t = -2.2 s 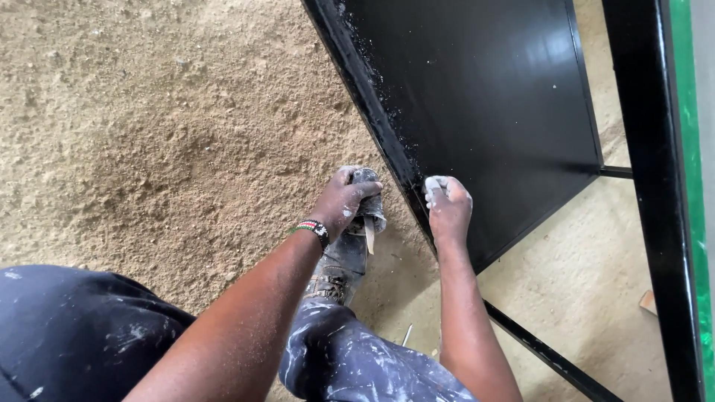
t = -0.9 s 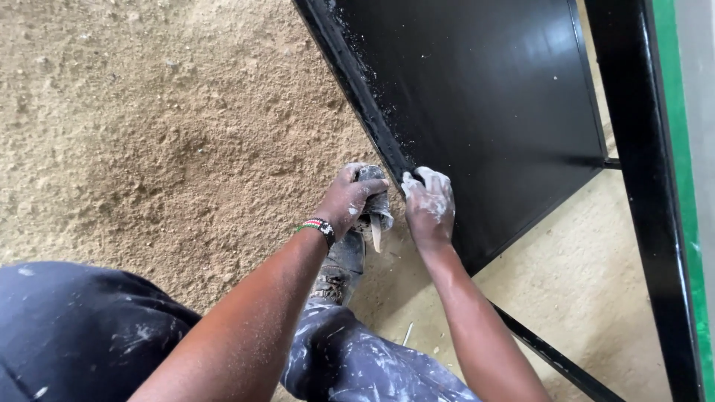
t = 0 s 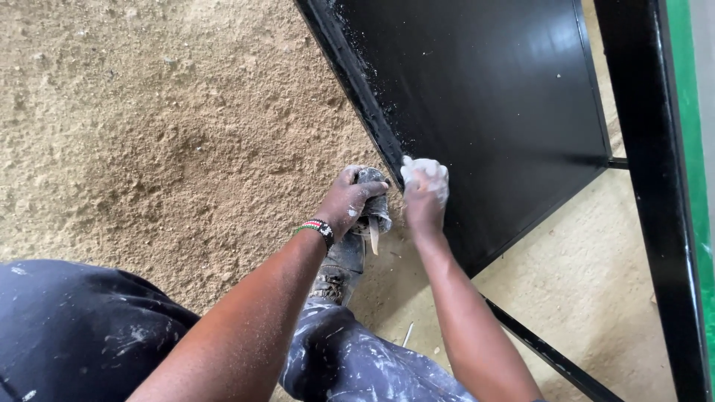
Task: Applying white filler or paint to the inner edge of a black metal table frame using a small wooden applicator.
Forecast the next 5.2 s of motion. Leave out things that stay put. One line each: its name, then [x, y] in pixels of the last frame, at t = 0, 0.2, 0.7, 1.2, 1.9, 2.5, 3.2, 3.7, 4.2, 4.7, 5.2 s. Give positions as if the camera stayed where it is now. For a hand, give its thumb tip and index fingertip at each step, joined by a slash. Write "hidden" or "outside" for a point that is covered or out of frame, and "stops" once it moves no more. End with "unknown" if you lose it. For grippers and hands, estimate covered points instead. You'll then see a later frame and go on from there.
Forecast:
small paint-stained cup with wooden stick: [374, 201] [375, 197] [373, 197] [371, 195] [370, 187] [369, 188] [364, 185] [366, 197] [367, 198] [366, 189] [366, 192]
left hand: [387, 195]/[385, 188] [388, 189]/[385, 183] [387, 191]/[381, 181] [386, 189]/[380, 179] [365, 156]/[369, 163] [368, 158]/[362, 164] [352, 156]/[356, 168] [375, 170]/[369, 174] [379, 174]/[374, 177] [374, 166]/[367, 168] [376, 172]/[371, 174]
right hand: [412, 176]/[407, 159] [409, 202]/[406, 170] [405, 172]/[409, 172] [420, 187]/[427, 187] [399, 190]/[406, 187] [364, 219]/[364, 213] [383, 198]/[381, 197] [421, 166]/[421, 161] [409, 161]/[405, 153] [413, 187]/[402, 168] [414, 179]/[420, 170]

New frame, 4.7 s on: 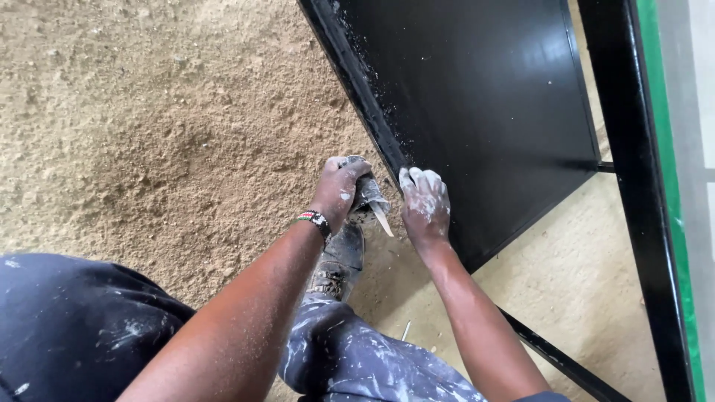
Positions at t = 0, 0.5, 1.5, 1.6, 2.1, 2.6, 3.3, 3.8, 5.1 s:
right hand: [413, 191]/[403, 172] [414, 183]/[420, 174] [419, 201]/[413, 188] [419, 196]/[419, 190] [413, 185]/[403, 171] [421, 193]/[421, 186] [417, 196]/[417, 187] [410, 181]/[413, 179] [409, 190]/[407, 179]

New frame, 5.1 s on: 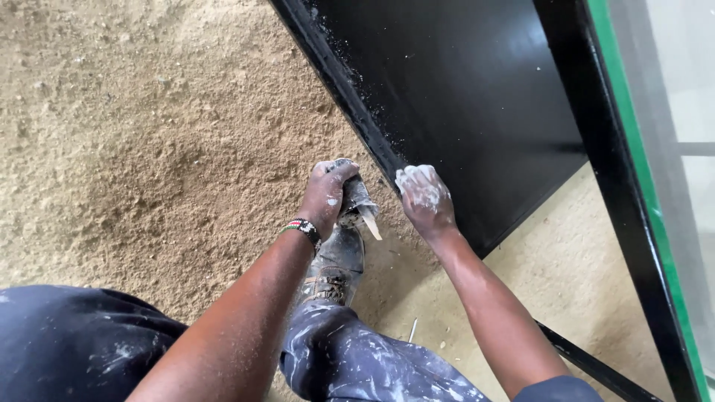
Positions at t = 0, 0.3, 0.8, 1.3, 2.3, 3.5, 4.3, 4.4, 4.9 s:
right hand: [402, 183]/[399, 173] [415, 195]/[413, 189] [408, 183]/[411, 175] [413, 197]/[405, 174] [412, 189]/[410, 181] [402, 188]/[398, 173] [415, 197]/[416, 191] [414, 194]/[415, 189] [405, 212]/[411, 194]

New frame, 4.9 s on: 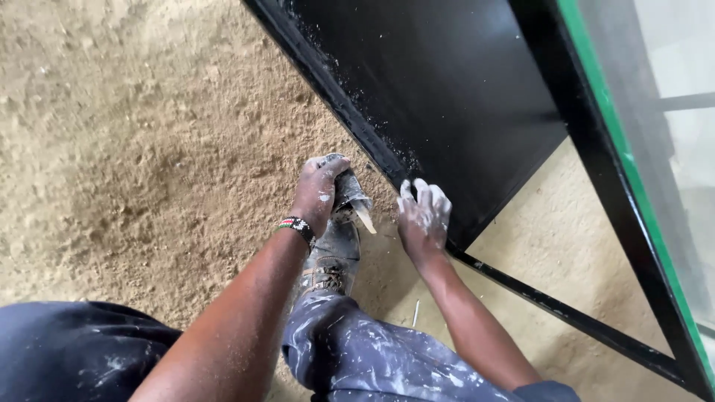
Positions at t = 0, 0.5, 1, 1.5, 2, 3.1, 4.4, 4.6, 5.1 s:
small paint-stained cup with wooden stick: [347, 190] [349, 194] [351, 193] [367, 194] [381, 202] [366, 211] [372, 213] [373, 213] [379, 214]
left hand: [355, 163]/[349, 167] [356, 168]/[352, 172] [356, 167]/[354, 171] [362, 158]/[363, 169] [371, 168]/[373, 180] [377, 186]/[372, 193] [389, 190]/[378, 193] [386, 191]/[380, 196] [392, 194]/[384, 198]
right hand: [400, 198]/[404, 179] [398, 179]/[392, 160] [421, 210]/[411, 191] [414, 199]/[421, 194] [377, 220]/[378, 214] [403, 189]/[403, 180] [400, 177]/[393, 164] [411, 188]/[401, 175] [425, 199]/[432, 193]

